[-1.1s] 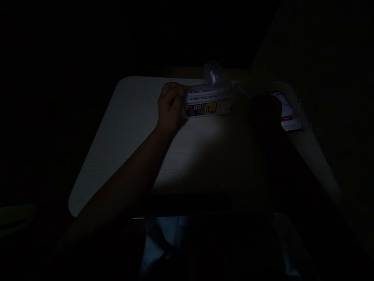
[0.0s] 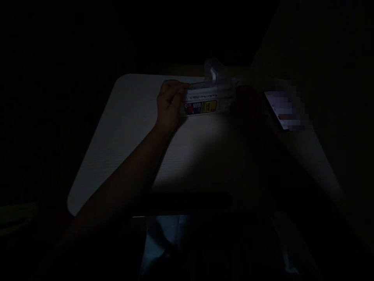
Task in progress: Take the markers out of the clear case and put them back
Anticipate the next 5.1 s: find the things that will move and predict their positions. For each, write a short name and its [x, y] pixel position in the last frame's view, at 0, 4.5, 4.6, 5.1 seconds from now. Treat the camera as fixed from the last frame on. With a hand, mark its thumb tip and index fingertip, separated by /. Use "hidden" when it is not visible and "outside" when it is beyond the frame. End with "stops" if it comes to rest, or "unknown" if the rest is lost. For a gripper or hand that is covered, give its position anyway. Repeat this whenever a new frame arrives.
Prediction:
right hand: [233, 97]/[228, 91] [243, 93]/[246, 91] [240, 95]/[242, 87] [234, 102]/[226, 100]

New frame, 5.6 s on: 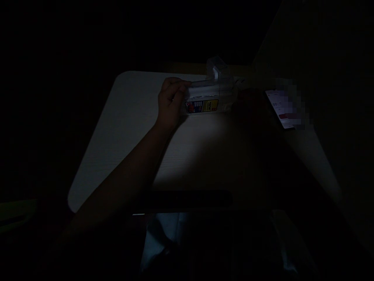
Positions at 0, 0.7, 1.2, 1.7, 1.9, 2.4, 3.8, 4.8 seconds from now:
white marker: [214, 96] [219, 96] [234, 91] [260, 86] hidden hidden hidden hidden
right hand: [235, 101]/[229, 96] [239, 102]/[235, 95] [243, 99]/[241, 86] [272, 91]/[269, 86] [251, 97]/[260, 95] unknown

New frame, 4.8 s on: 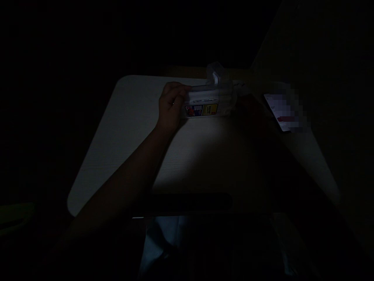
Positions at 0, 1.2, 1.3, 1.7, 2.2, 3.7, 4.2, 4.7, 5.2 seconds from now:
right hand: [233, 108]/[228, 104] [240, 106]/[232, 104] [242, 105]/[235, 103] [235, 108]/[230, 104] [236, 109]/[232, 106] [256, 103]/[255, 103] [252, 103]/[250, 105] [244, 110]/[240, 98] [245, 109]/[241, 96]

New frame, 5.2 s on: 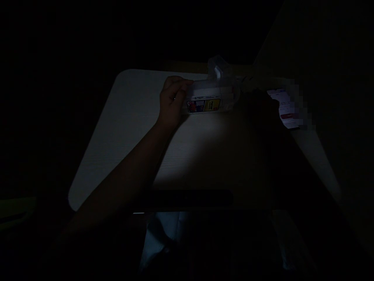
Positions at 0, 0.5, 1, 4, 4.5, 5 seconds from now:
right hand: [247, 105]/[243, 93] [237, 103]/[231, 101] [236, 104]/[230, 102] [256, 97]/[257, 100] [243, 102]/[242, 97] unknown

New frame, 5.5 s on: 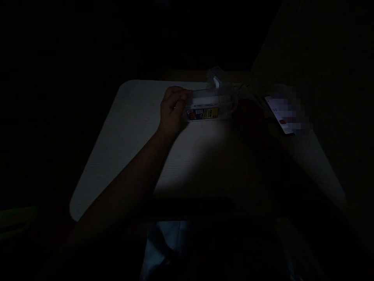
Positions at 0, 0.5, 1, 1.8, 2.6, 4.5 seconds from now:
white marker: hidden hidden hidden [213, 112] [221, 112] hidden

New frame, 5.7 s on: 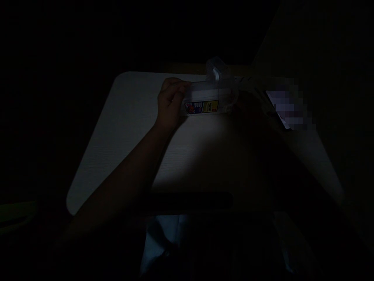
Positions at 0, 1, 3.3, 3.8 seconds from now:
right hand: [230, 105]/[223, 99] [235, 105]/[231, 105] unknown

